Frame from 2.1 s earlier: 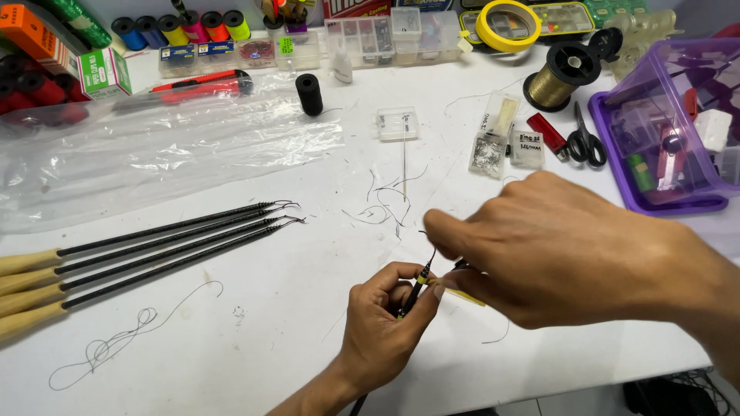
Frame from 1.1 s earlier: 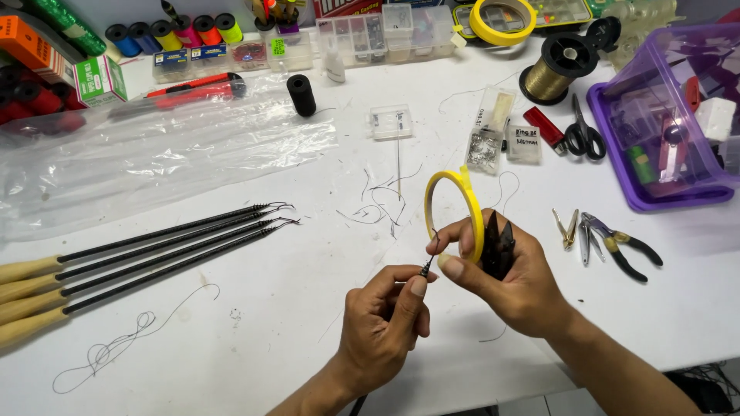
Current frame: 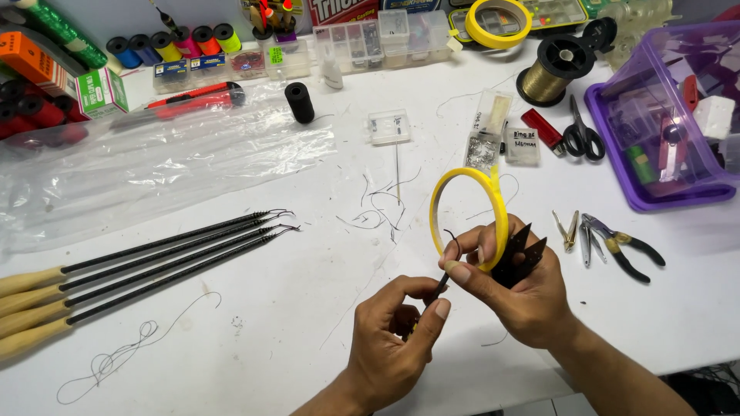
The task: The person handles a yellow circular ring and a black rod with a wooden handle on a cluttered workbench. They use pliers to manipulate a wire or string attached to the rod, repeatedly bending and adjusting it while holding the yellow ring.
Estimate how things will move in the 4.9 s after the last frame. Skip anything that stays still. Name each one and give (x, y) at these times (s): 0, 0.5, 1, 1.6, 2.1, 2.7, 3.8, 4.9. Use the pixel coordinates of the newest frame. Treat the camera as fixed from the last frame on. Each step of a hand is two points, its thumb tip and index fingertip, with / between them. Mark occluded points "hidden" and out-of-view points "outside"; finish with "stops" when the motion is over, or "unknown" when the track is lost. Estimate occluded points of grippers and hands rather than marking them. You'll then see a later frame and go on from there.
thin yellow tape roll: (468, 222) (498, 226) (468, 278) (463, 280) (463, 280) (462, 279) (460, 266) (464, 261)
black fishing rod with string tip: (430, 300) (410, 295) (408, 292) (405, 305) (406, 305) (405, 305) (403, 308) (429, 302)
black thread snips: (519, 257) (533, 294) (542, 341) (529, 339) (529, 340) (526, 338) (512, 311) (508, 301)
left hand: (443, 305)/(442, 296) (421, 296)/(421, 287) (417, 292)/(408, 264) (418, 294)/(414, 270) (418, 293)/(413, 270) (416, 293)/(414, 270) (418, 298)/(419, 273) (424, 300)/(437, 288)
right hand: (455, 271)/(484, 261) (507, 276)/(486, 272) (485, 303)/(489, 286) (478, 302)/(481, 285) (477, 303)/(481, 284) (475, 301)/(479, 281) (469, 288)/(473, 282) (462, 286)/(489, 294)

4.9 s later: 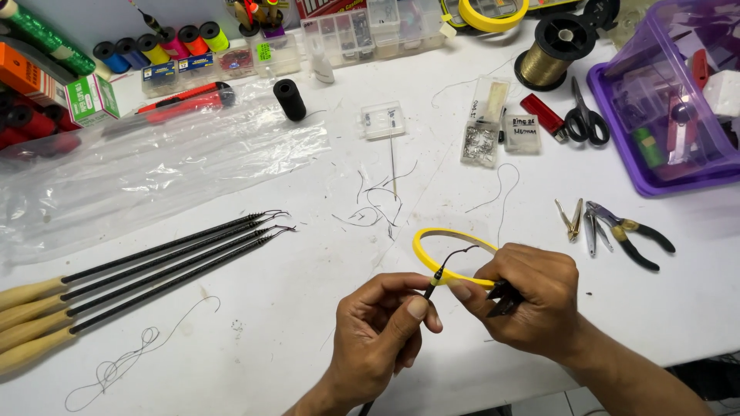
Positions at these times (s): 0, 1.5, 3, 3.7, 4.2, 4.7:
thin yellow tape roll: (458, 258) (450, 264) (436, 279) (450, 289) (444, 288) (439, 288)
black fishing rod with string tip: (423, 300) (429, 313) (400, 300) stops
black thread snips: (504, 298) (497, 310) (490, 309) (444, 259) (461, 273) (479, 288)
left hand: (418, 299)/(432, 286) (427, 304)/(447, 320) (422, 289)/(418, 287) stops
right hand: (456, 284)/(486, 291) (453, 292)/(476, 304) (449, 301)/(449, 305) (435, 278)/(489, 257) (435, 263)/(475, 271) (447, 315)/(436, 314)

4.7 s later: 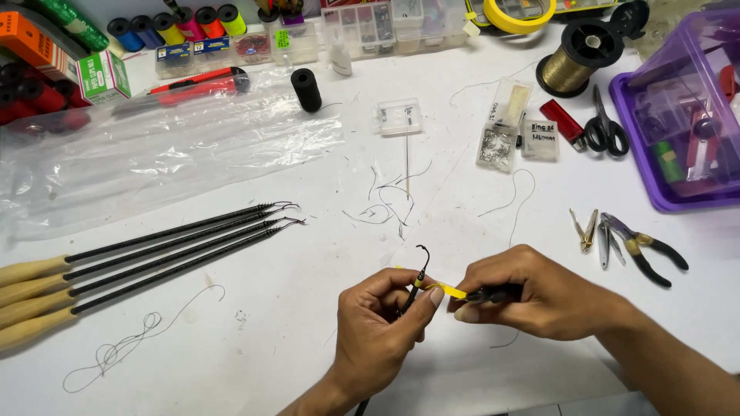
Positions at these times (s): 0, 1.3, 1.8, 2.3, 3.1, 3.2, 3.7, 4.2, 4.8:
thin yellow tape roll: (453, 292) (471, 231) (467, 231) (486, 226) (474, 276) (471, 280) (459, 277) stops
black fishing rod with string tip: (409, 300) (452, 295) (449, 295) (436, 289) (422, 288) (422, 284) (421, 285) stops
black thread snips: (495, 295) (542, 273) (534, 279) (539, 270) (537, 340) (538, 342) (521, 334) stops
left hand: (438, 293)/(433, 291) (445, 300)/(447, 323) (453, 306)/(462, 295) (440, 298)/(448, 286) (432, 288)/(432, 268) stops
right hand: (460, 320)/(448, 318) (471, 276)/(513, 269) (467, 278)/(510, 271) (506, 258)/(490, 266) (484, 296)/(484, 270) (482, 299)/(482, 273) (469, 294)/(471, 271) stops

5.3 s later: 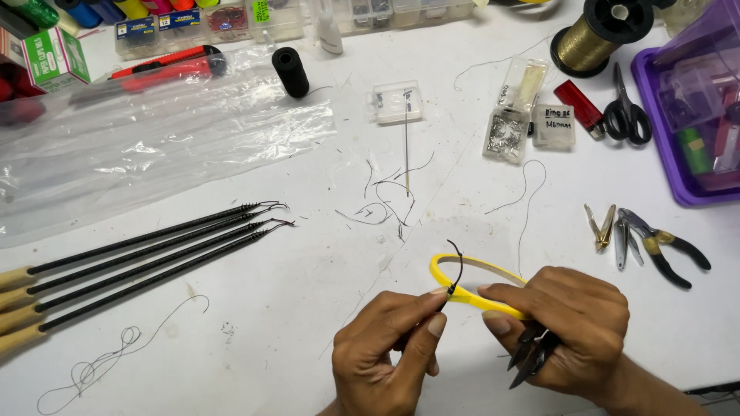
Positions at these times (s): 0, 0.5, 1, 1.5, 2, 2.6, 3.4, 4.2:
thin yellow tape roll: (479, 285) (482, 276) (477, 281) (478, 277) (477, 282) (472, 280) (471, 305) (429, 322)
black fishing rod with string tip: (435, 312) (443, 317) (437, 316) (442, 319) (452, 332) (443, 327) (421, 332) (418, 335)
black thread snips: (531, 352) (523, 339) (527, 351) (526, 350) (524, 358) (514, 350) (523, 386) (501, 281)
left hand: (435, 319)/(442, 292) (439, 321)/(455, 303) (442, 326)/(444, 307) (440, 320)/(446, 312) (447, 326)/(469, 339) (445, 314)/(457, 334) (452, 320)/(436, 306) (452, 322)/(445, 315)
right hand: (493, 317)/(481, 291) (481, 296)/(503, 312) (479, 312)/(495, 314) (481, 306)/(493, 312) (482, 315)/(491, 325) (474, 308)/(493, 326) (477, 343)/(492, 356) (482, 322)/(518, 286)

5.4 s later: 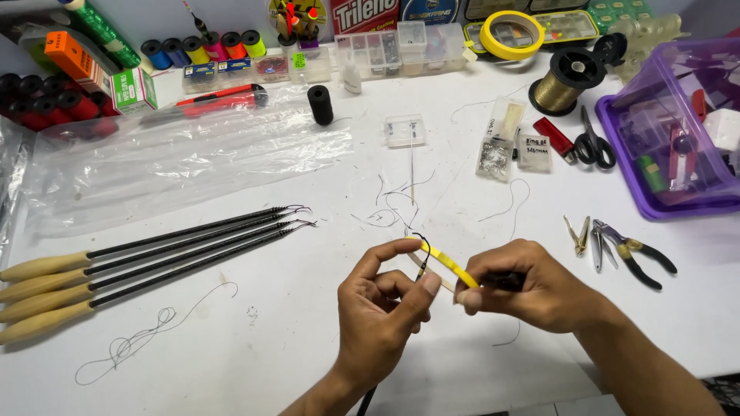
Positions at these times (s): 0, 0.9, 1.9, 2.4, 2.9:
thin yellow tape roll: (444, 266) (464, 230) (475, 228) (498, 226) (478, 275)
black fishing rod with string tip: (414, 287) (435, 296) (441, 298) (426, 293) (416, 290)
black thread snips: (501, 281) (520, 278) (528, 284) (540, 287) (542, 341)
left hand: (434, 279)/(422, 248) (445, 286)/(452, 289) (452, 293)/(458, 292) (434, 290)/(445, 283) (430, 287)/(434, 270)
right hand: (462, 302)/(467, 312) (458, 272)/(492, 269) (464, 274)/(500, 272) (506, 266)/(495, 265) (490, 297)/(498, 277)

